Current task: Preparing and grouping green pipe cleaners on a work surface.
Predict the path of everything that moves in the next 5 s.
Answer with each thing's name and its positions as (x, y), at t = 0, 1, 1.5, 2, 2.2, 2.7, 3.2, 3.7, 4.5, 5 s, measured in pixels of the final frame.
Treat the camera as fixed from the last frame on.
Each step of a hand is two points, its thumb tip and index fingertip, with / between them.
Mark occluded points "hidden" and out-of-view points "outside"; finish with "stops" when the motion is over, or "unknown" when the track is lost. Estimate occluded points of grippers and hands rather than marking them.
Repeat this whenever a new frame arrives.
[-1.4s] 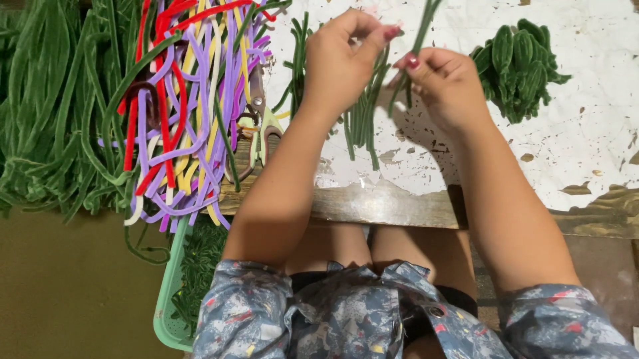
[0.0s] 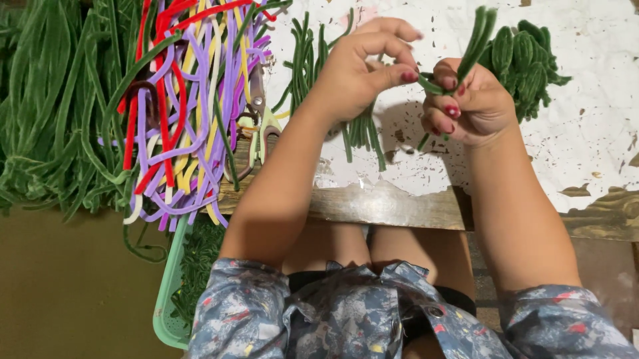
green pipe cleaner bunch: (449, 88) (403, 86) (411, 63) (404, 91) (415, 85) (422, 74) (409, 56) (421, 69) (414, 76) (419, 80)
left hand: (420, 71)/(413, 71) (380, 35)/(390, 31) (373, 57)/(421, 44) (407, 87)/(402, 98) (390, 50)/(439, 65) (404, 67)/(404, 77) (405, 50)/(400, 64) (420, 72)/(428, 55) (414, 88)/(414, 45) (414, 83)/(411, 101)
right hand: (453, 101)/(455, 92) (401, 96)/(403, 78) (421, 75)/(413, 77) (422, 95)/(411, 98) (433, 82)/(426, 92) (427, 88)/(421, 88) (413, 66)/(414, 62) (418, 78)/(424, 79) (419, 72)/(426, 60) (426, 52)/(436, 68)

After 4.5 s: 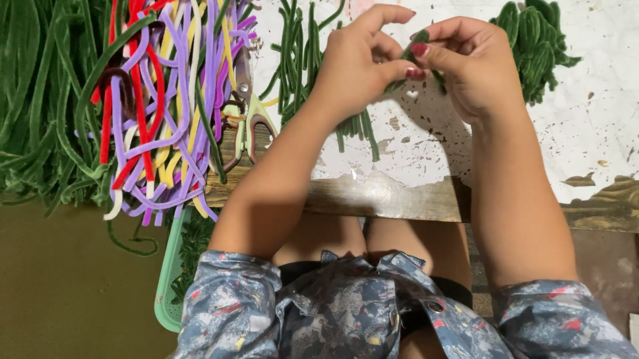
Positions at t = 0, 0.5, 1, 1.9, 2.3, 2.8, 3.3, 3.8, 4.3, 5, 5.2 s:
green pipe cleaner bunch: (411, 58) (417, 62) (414, 74) (413, 61) (421, 62) (428, 57) (450, 39) (461, 36) (451, 41) (443, 62) (456, 45)
left hand: (411, 71)/(412, 22) (411, 65)/(408, 85) (410, 78)/(399, 90) (404, 81)/(413, 87) (405, 88)/(403, 106) (414, 79)/(403, 109) (426, 68)/(432, 19) (423, 59)/(423, 51) (415, 55)/(426, 47) (407, 48)/(406, 60) (422, 57)/(420, 68)
right hand: (417, 52)/(424, 39) (425, 31)/(435, 48) (418, 44)/(432, 60) (423, 31)/(441, 45) (406, 59)/(407, 93) (424, 46)/(437, 88) (440, 25)/(443, 76) (438, 28)/(453, 81) (434, 32)/(443, 66) (423, 63)/(438, 92) (446, 28)/(431, 52)

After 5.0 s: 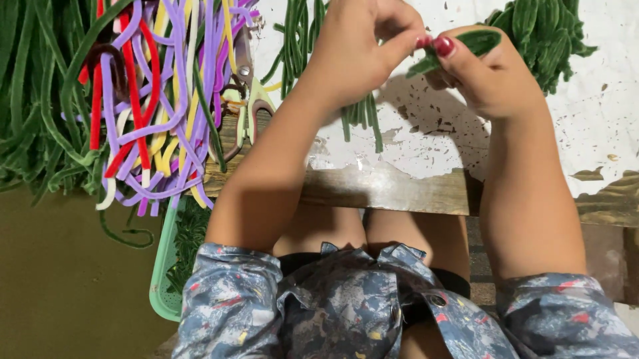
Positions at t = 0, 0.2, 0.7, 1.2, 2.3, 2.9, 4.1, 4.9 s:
green pipe cleaner bunch: (459, 49) (474, 31) (462, 36) (472, 24) (468, 30) (433, 16) hidden hidden
left hand: (422, 33)/(420, 46) (437, 43)/(435, 55) (424, 32)/(420, 24) (431, 36)/(439, 26) (428, 44)/(427, 60) (409, 14)/(410, 43) (349, 40)/(354, 41) (403, 48)/(401, 43)
right hand: (439, 50)/(451, 82) (465, 12)/(445, 38) (443, 31)/(455, 67) (454, 10)/(457, 51) (445, 16)/(444, 62) (426, 27)/(412, 31) (526, 34)/(538, 30) (438, 11)/(424, 12)

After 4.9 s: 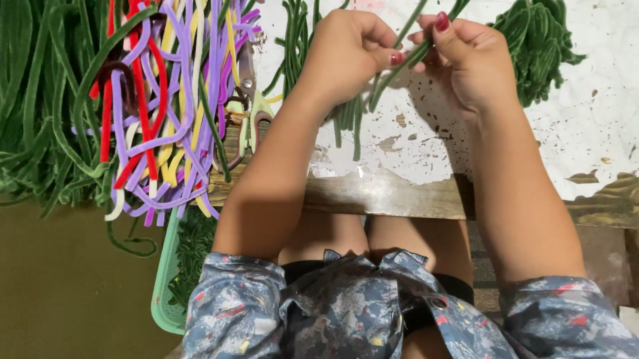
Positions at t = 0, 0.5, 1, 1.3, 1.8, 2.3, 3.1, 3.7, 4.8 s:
green pipe cleaner bunch: (419, 50) (416, 46) (411, 70) (427, 61) (389, 27) (414, 52) (474, 99) (412, 67) (405, 76)
left hand: (400, 57)/(398, 53) (412, 60)/(401, 61) outside (415, 64)/(425, 57) (392, 22)/(391, 44) (400, 45)/(395, 49) (440, 83)/(439, 76) (393, 26)/(388, 9) (393, 71)/(391, 91)
right hand: (432, 22)/(419, 23) (407, 43)/(408, 61) (411, 43)/(405, 50) (431, 32)/(426, 31) (480, 8)/(451, 27) (408, 65)/(405, 47) (480, 117)/(481, 122) (425, 48)/(419, 64) (412, 74)/(421, 93)

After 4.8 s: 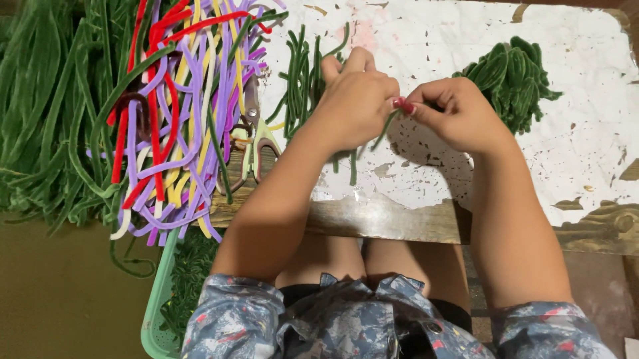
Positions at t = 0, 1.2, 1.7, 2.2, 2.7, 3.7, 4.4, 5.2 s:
green pipe cleaner bunch: (398, 110) (406, 77) (396, 77) (404, 80) (400, 80) (405, 79) (404, 125) (395, 110)
left hand: (387, 105)/(386, 123) (477, 322)/(490, 286) (436, 203)/(450, 189) (403, 118)/(431, 114) (383, 86)/(413, 76) (408, 85)/(398, 42) (397, 103)/(402, 102) (399, 109)/(384, 137)
right hand: (405, 108)/(414, 125) (414, 75)/(411, 89) (410, 82)/(405, 92) (422, 82)/(415, 91) (406, 93)/(404, 98) (410, 83)/(407, 92) (406, 118)/(397, 108) (401, 92)/(406, 98)

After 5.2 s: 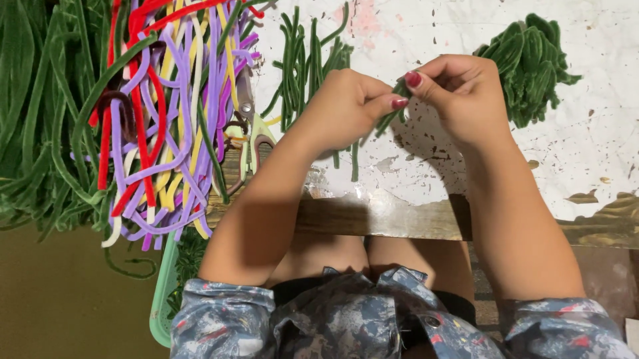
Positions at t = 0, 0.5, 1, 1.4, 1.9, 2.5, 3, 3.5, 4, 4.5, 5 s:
green pipe cleaner bunch: (397, 100) (402, 90) (398, 89) (398, 80) (388, 86) (390, 90) (391, 102) (400, 109) (390, 102) (399, 99) (401, 118)
left hand: (402, 99)/(386, 130) (406, 99)/(396, 122) (384, 90)/(374, 103) (392, 91)/(375, 102) (400, 106)/(390, 108) (388, 108)/(390, 121) (405, 110)/(372, 131) (389, 102)/(380, 126) (398, 111)/(368, 129) (410, 109)/(412, 124) (414, 128)/(413, 147)
right hand: (404, 80)/(409, 86) (413, 77)/(416, 77) (409, 83)/(416, 86) (405, 76)/(405, 80) (403, 68)/(411, 79) (405, 77)/(411, 85) (397, 87)/(409, 94) (405, 87)/(414, 92) (399, 83)/(406, 86) (409, 73)/(416, 83) (421, 86)/(410, 93)

